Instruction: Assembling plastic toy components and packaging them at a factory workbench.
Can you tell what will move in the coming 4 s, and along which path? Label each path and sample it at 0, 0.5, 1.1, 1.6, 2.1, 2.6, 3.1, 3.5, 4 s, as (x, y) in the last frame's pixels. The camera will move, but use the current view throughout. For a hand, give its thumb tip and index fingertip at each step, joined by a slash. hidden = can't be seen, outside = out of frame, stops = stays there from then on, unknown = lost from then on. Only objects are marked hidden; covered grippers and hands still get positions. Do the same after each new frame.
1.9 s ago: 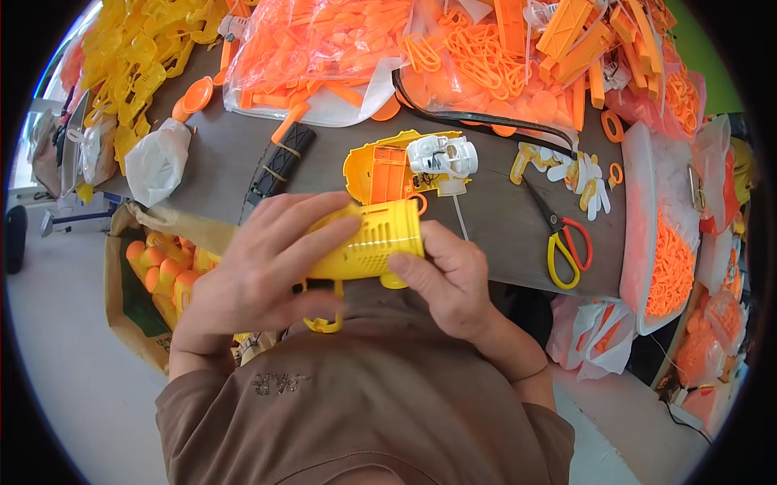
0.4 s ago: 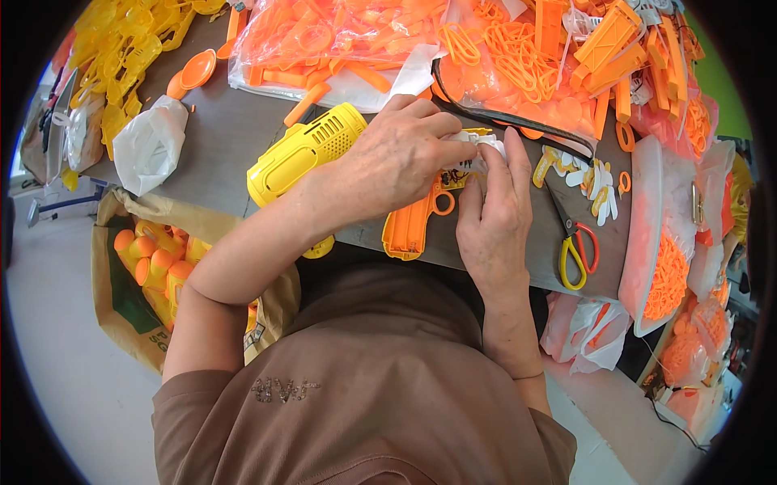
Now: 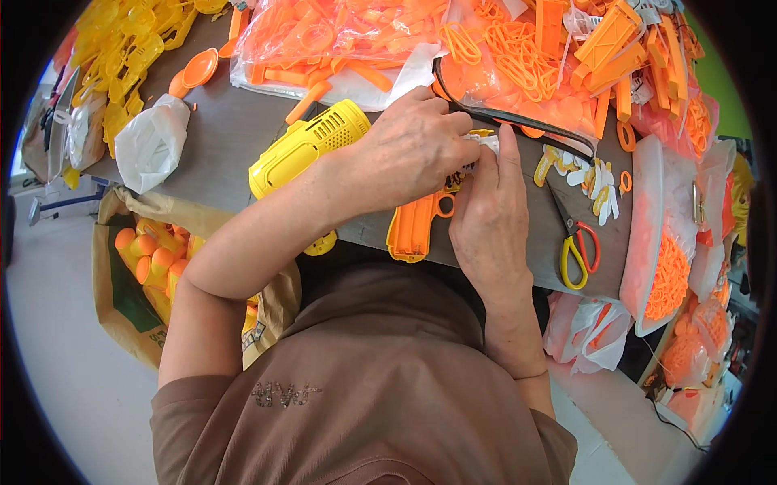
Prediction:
toy gun body with orange grip and white motor: (421, 209) (425, 217) (427, 217) (425, 219) (431, 225) (442, 206) (434, 238) stops
left hand: (452, 162)/(457, 157) (450, 174)/(462, 164) (450, 176)/(460, 165) (446, 175)/(457, 162) (433, 195)/(454, 172) (445, 213)/(462, 174) (442, 201)/(461, 180) (435, 187)/(459, 172) (437, 185)/(460, 168)
right hand: (474, 176)/(488, 150) (466, 171)/(483, 147) (478, 169)/(482, 147) (473, 178)/(480, 149) (476, 190)/(475, 155) (462, 195)/(476, 160) (463, 191)/(470, 160) stops

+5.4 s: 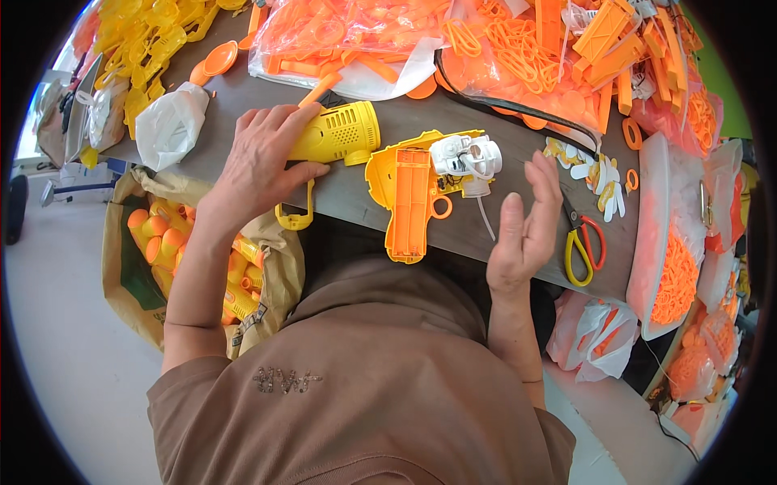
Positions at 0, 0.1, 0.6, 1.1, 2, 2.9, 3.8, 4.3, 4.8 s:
yellow vented toy gun shell half: (322, 135) (319, 130) (443, 166) (443, 169) (436, 175) (456, 265) (465, 156) (339, 138) (325, 200)
toy gun body with orange grip and white motor: (416, 179) (416, 179) (413, 226) (412, 222) (423, 196) (458, 243) (464, 131) (366, 160) (353, 197)
left hand: (316, 167)/(317, 104) (309, 160)/(306, 101) (430, 210)/(425, 138) (428, 208)/(429, 139) (420, 209)/(418, 128) (400, 258)/(440, 193) (389, 84)/(411, 94) (322, 176)/(376, 69) (348, 224)/(369, 129)
right hand: (512, 198)/(528, 164) (520, 200)/(532, 174) (531, 210)/(528, 190) (523, 210)/(519, 194) (471, 204)/(505, 152) (441, 312)/(520, 206) (474, 167)/(533, 101) (463, 284)/(511, 142) (477, 271)/(464, 199)

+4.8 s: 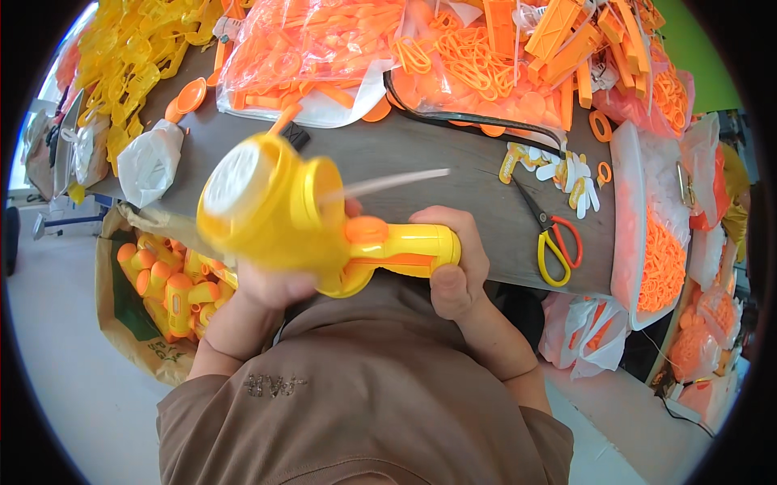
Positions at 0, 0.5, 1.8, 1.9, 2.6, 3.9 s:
yellow vented toy gun shell half: (282, 230) (301, 171) (339, 206) (340, 205) (373, 213) (389, 247)
toy gun body with orange grip and white motor: (310, 224) (328, 183) (364, 219) (364, 216) (392, 228) (401, 255)
small orange grip end cap: hidden hidden (436, 276) (438, 271) (452, 283) hidden
small orange ring: (603, 172) (603, 172) (603, 172) (603, 172) (569, 160) (453, 237)
left hand: (297, 252)/(323, 157) (289, 159)/(314, 119) (341, 195)/(370, 156) (342, 194)/(368, 154) (382, 187)/(394, 146) (419, 269)/(408, 187)
right hand: (431, 285)/(417, 215) (488, 134)/(496, 122) (458, 267)/(438, 238) (456, 262)/(440, 232) (566, 178)/(566, 172) (436, 253)/(459, 184)

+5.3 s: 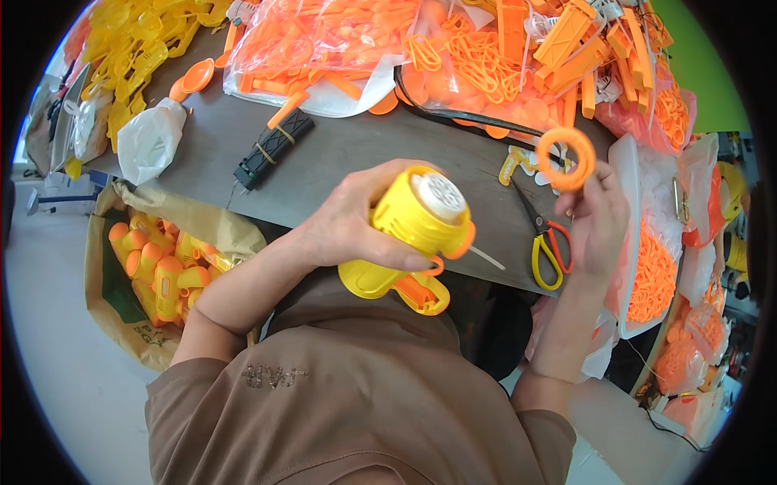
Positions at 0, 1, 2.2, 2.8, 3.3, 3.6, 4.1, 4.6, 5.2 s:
yellow vented toy gun shell half: (398, 230) (407, 231) (377, 270) (369, 296) (372, 296) (377, 296) (404, 311) (397, 248) (380, 225)
toy gun body with orange grip and white motor: (408, 242) (405, 241) (381, 278) (377, 305) (377, 307) (382, 302) (409, 312) (395, 258) (376, 235)
small orange ring: (463, 242) (436, 264) (388, 298) (401, 304) (406, 300) (403, 318) (405, 303) (407, 287) (406, 244)
large orange nozzle ring: (566, 159) (439, 204) (388, 244) (385, 270) (386, 273) (389, 276) (410, 286) (419, 226) (436, 195)
orange oblong trim strip: (288, 109) (288, 109) (288, 109) (288, 109) (288, 109) (288, 109) (288, 109) (288, 109) (307, 85)
left hand: (426, 265)/(441, 177) (431, 275)/(436, 189) (409, 294)/(418, 227) (393, 318)/(402, 233) (395, 315)/(396, 243) (400, 323)/(402, 238) (418, 350)/(423, 290) (409, 295)/(422, 226) (310, 100)/(298, 96)
right hand: (592, 173)/(578, 163) (438, 220)/(457, 191) (414, 276)/(406, 195) (396, 309)/(415, 257) (394, 300)/(411, 271) (407, 323)/(418, 253) (414, 285)/(414, 258) (430, 241)/(425, 184) (465, 192)/(432, 165)

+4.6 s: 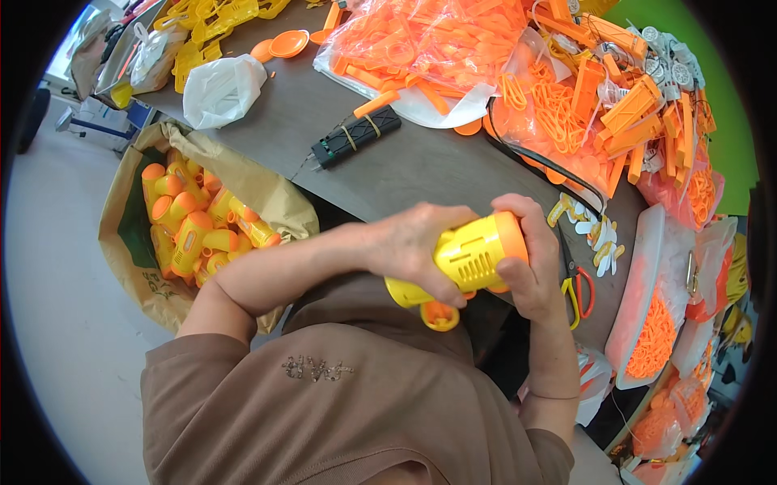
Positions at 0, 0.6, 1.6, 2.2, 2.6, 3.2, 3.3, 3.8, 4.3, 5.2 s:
yellow vented toy gun shell half: (459, 258) (441, 235) (445, 227) (462, 230) (464, 205) (480, 203) (487, 199) (486, 203) (494, 198) (424, 329)
toy gun body with orange grip and white motor: (455, 267) (434, 243) (434, 237) (456, 238) (453, 217) (468, 215) (474, 212) (473, 214) (481, 209) (429, 313)
small orange ring: (499, 287) (482, 262) (476, 259) (481, 258) (492, 242) (504, 245) (510, 245) (509, 244) (510, 250) hidden
large orange nozzle ring: (511, 240) (507, 223) (503, 217) (512, 216) (530, 205) (541, 208) (542, 209) (551, 212) (567, 222) (498, 351)
orange oblong trim strip: (375, 103) (392, 86) (446, 192) (459, 197) (458, 172) (481, 169) (491, 166) (487, 169) (503, 162) (429, 307)
orange domed cap: hidden hidden hidden (285, 44) (285, 44) (294, 22) (331, 40) (278, 43) (415, 158) (363, 301)
left hand: (458, 304)/(479, 244) (391, 101)/(379, 94) (439, 203)/(447, 187) (454, 254)/(455, 183) (283, 33)/(271, 21) (282, 17)/(279, 7) (314, 23)/(309, 9) (286, 31)/(285, 26) (413, 155)/(422, 132) (419, 223)/(456, 280)
right hand: (501, 257)/(495, 208) (526, 222)/(496, 192) (516, 219)/(497, 189) (525, 216)/(505, 189) (544, 199)/(520, 179) (562, 208)/(532, 184) (573, 211)/(542, 183) (569, 210)/(540, 183) (580, 230)/(560, 194) (470, 377)/(502, 318)

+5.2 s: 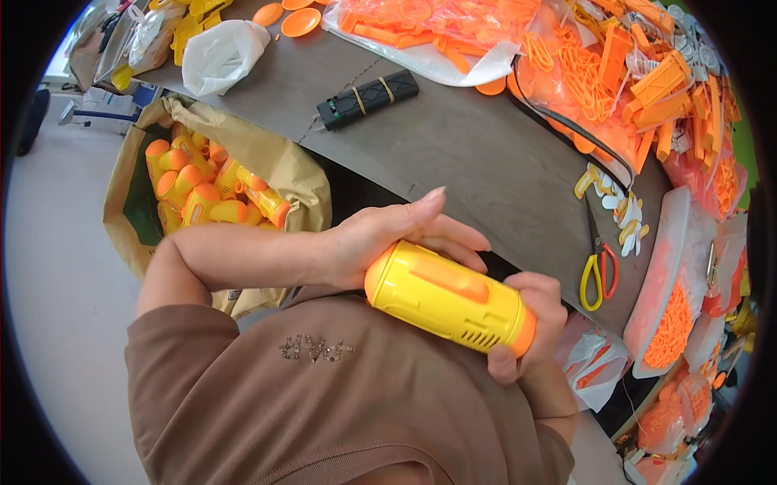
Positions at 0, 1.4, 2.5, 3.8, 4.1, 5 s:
yellow vented toy gun shell half: (443, 303) (520, 176) (499, 169) (517, 188) stops
toy gun body with orange grip and white motor: (449, 285) (501, 186) (479, 189) (480, 205) stops
large orange nozzle ring: (523, 331) (574, 198) hidden (566, 213) (566, 213) hidden
orange oblong trim strip: (450, 279) (517, 141) hidden hidden hidden hidden
orange domed cap: (378, 272) (471, 148) (471, 140) hidden hidden hidden
yellow oval sticker: hidden hidden hidden (553, 166) (526, 141) (550, 176)
left hand: (440, 185)/(479, 249) (479, 185)/(487, 131) (490, 161)/(484, 133) (543, 180)/(540, 157) (523, 138)/(505, 151) (507, 176)/(502, 169)
right hand: (492, 359)/(529, 294) (581, 101)/(588, 101) (523, 168)/(522, 165) (563, 157)/(557, 137) (530, 182)/(560, 158) (543, 198)/(570, 189)

